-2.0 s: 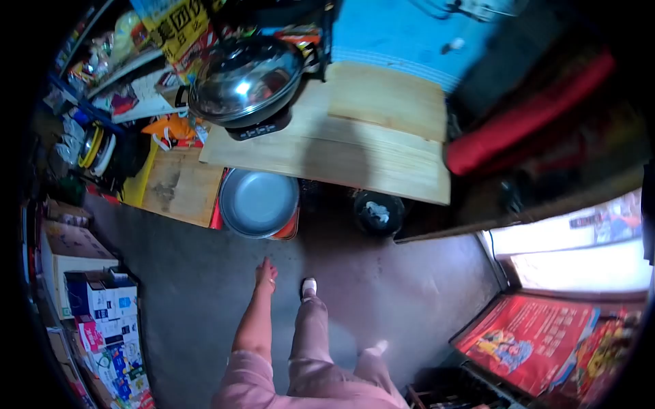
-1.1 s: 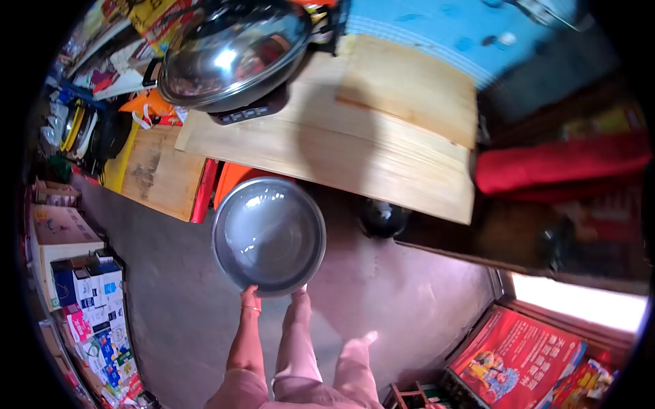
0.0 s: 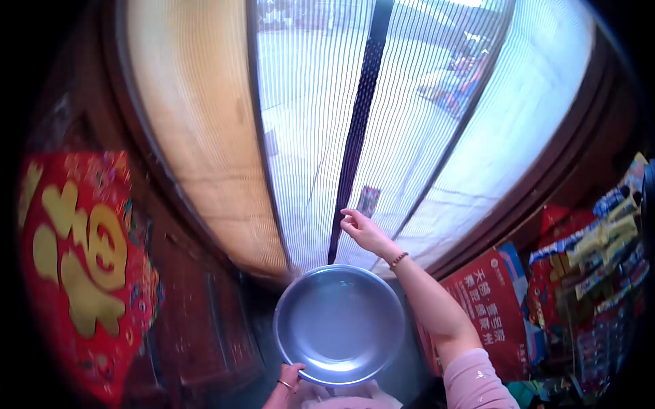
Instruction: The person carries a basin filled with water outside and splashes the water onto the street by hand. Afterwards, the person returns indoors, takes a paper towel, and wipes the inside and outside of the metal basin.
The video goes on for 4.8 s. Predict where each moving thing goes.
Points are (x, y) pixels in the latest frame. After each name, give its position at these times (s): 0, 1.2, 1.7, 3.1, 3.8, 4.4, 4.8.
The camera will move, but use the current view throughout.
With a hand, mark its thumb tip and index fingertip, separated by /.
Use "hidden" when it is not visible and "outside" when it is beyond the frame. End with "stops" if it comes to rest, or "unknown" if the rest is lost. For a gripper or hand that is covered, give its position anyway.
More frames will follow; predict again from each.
round metal basin: (339, 325) (354, 136) (383, 123) (450, 160) (464, 177) (429, 156) (391, 128)
left hand: (303, 365)/(303, 362) (332, 145)/(331, 148) (363, 124)/(362, 125) (430, 147)/(430, 149) (443, 162)/(443, 164) (407, 149)/(406, 150) (372, 130)/(371, 131)
right hand: (344, 226)/(345, 214) (370, 137)/(372, 141) (400, 129)/(395, 131) (464, 184)/(463, 188) (476, 201)/(472, 207) (444, 164)/(440, 163) (403, 129)/(398, 130)

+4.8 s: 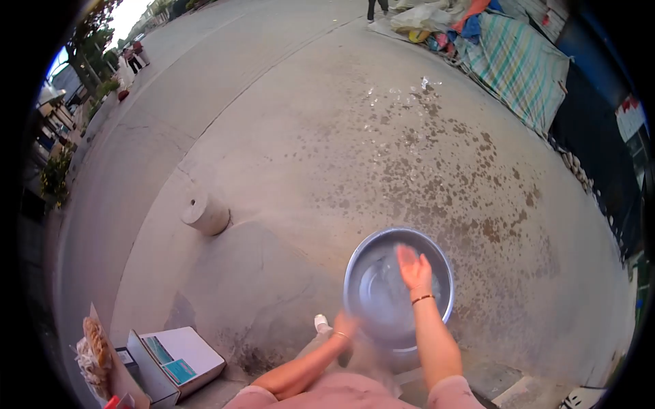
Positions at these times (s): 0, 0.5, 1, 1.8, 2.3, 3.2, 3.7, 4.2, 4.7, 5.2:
round metal basin: (399, 289) (288, 217) (219, 143) (135, 146) (121, 178) (96, 234) (85, 227) (74, 224) (67, 237) (59, 261)
left hand: (358, 318)/(356, 308) (265, 253)/(265, 252) (203, 177)/(206, 178) (131, 168)/(134, 170) (121, 196)/(124, 198) (100, 249)/(101, 252) (87, 241)/(87, 243) (75, 235)/(77, 236) (68, 245)/(70, 246) (61, 264)/(62, 265)
right hand: (423, 263)/(412, 258) (302, 157)/(289, 155) (224, 106)/(221, 109) (145, 122)/(145, 127) (131, 164)/(134, 166) (98, 225)/(101, 227) (76, 211)/(77, 214) (76, 213)/(79, 214) (63, 229)/(64, 232) (61, 260)/(63, 261)

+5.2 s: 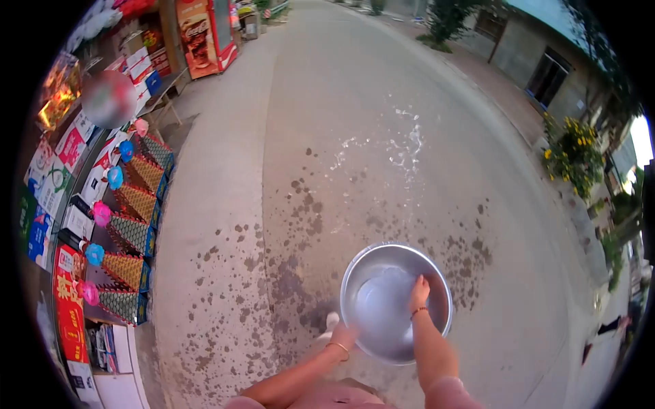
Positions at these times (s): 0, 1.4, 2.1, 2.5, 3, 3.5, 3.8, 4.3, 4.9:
round metal basin: (395, 303) (359, 92) (363, 60) (356, 55) (341, 48) (331, 46) (334, 47) stops
left hand: (358, 328)/(358, 324) (345, 99)/(344, 102) (349, 63)/(349, 66) (345, 58)/(344, 59) (332, 50)/(331, 51) (327, 48)/(325, 49) (330, 49)/(327, 50) stops
right hand: (419, 269)/(412, 269) (366, 77)/(360, 77) (348, 62)/(350, 60) (351, 56)/(351, 54) (340, 50)/(339, 48) (334, 49)/(334, 53) (341, 55)/(344, 54) (335, 49)/(335, 48) (341, 56)/(343, 60)

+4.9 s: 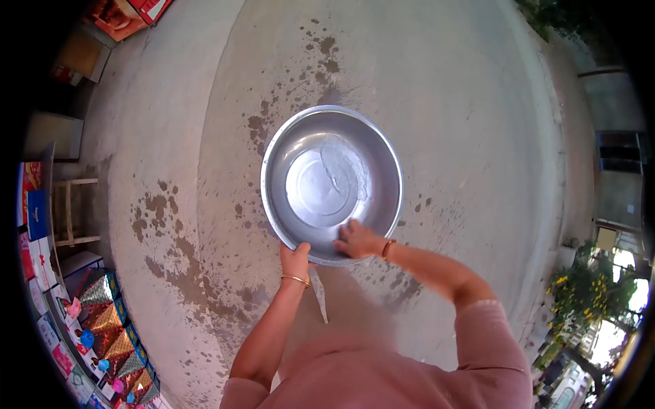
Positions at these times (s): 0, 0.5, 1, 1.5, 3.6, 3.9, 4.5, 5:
round metal basin: (332, 185) (369, 189) (394, 207) (357, 96) hidden (333, 375) outside outside
left hand: (307, 243)/(298, 228) (334, 247)/(327, 231) (355, 249)/(349, 240) (339, 123)/(341, 127) (376, 347)/(372, 344) (356, 382)/(355, 379) outside/(271, 406) outside
right hand: (336, 241)/(343, 226) (401, 162)/(387, 162) (395, 201)/(398, 188) (480, 161)/(475, 162) (138, 224)/(138, 218) (132, 331)/(131, 326) (146, 374)/(143, 371) outside

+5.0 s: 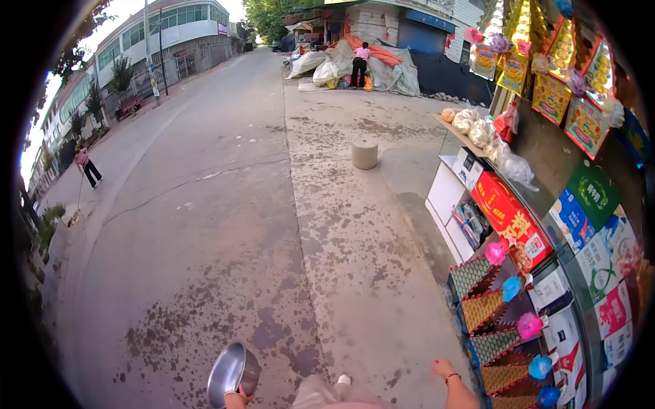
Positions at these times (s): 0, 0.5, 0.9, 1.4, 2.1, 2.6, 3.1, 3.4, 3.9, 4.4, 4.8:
round metal basin: (232, 375) (246, 271) (303, 193) (332, 140) (393, 111) (423, 108) (473, 116) (498, 122) (528, 133) (542, 149) (557, 159)
left hand: (227, 394)/(236, 396) (250, 285)/(259, 293) (304, 200)/(305, 205) (332, 146)/(332, 148) (388, 114)/(388, 115) (416, 108)/(417, 109) (463, 112)/(463, 114) (488, 119)/(489, 120) (520, 127)/(520, 130) (533, 143)/(533, 145) (549, 153)/(549, 155)
right hand: (432, 363)/(432, 365) (429, 270)/(434, 272) (411, 226)/(411, 230) (413, 141)/(412, 143) (428, 142)/(429, 145) (458, 125)/(457, 129) (491, 103)/(489, 104) (516, 113)/(514, 114) (538, 119)/(538, 122) (544, 141)/(545, 141) (562, 151)/(561, 151)

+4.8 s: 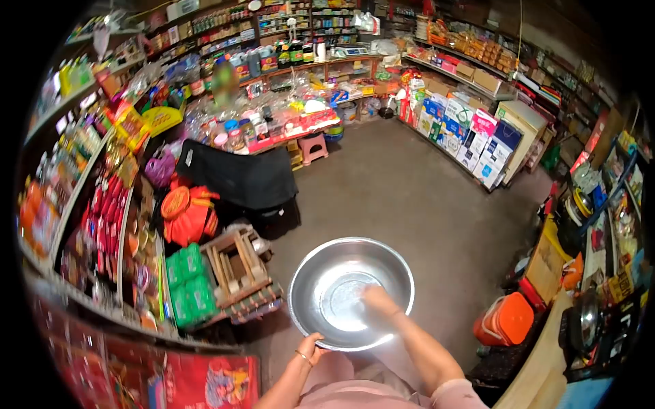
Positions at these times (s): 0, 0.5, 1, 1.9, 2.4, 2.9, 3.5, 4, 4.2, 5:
round metal basin: (351, 293) (337, 181) (345, 128) (336, 92) (320, 106) (387, 149) (348, 137) (330, 126) (322, 121) (290, 104)
left hand: (323, 336)/(327, 331) (321, 206)/(324, 206) (330, 140)/(332, 143) (333, 101)/(332, 103) (338, 107)/(337, 110) (398, 135)/(397, 139) (373, 132)/(371, 134) (349, 118)/(348, 120) (341, 113)/(339, 115) (304, 101)/(302, 104)
right hand: (372, 278)/(358, 281) (338, 170)/(338, 173) (343, 114)/(343, 114) (339, 81)/(337, 82) (318, 102)/(315, 104) (385, 134)/(384, 138) (328, 106)/(325, 107) (315, 109)/(313, 108) (316, 103)/(317, 104) (310, 114)/(310, 115)

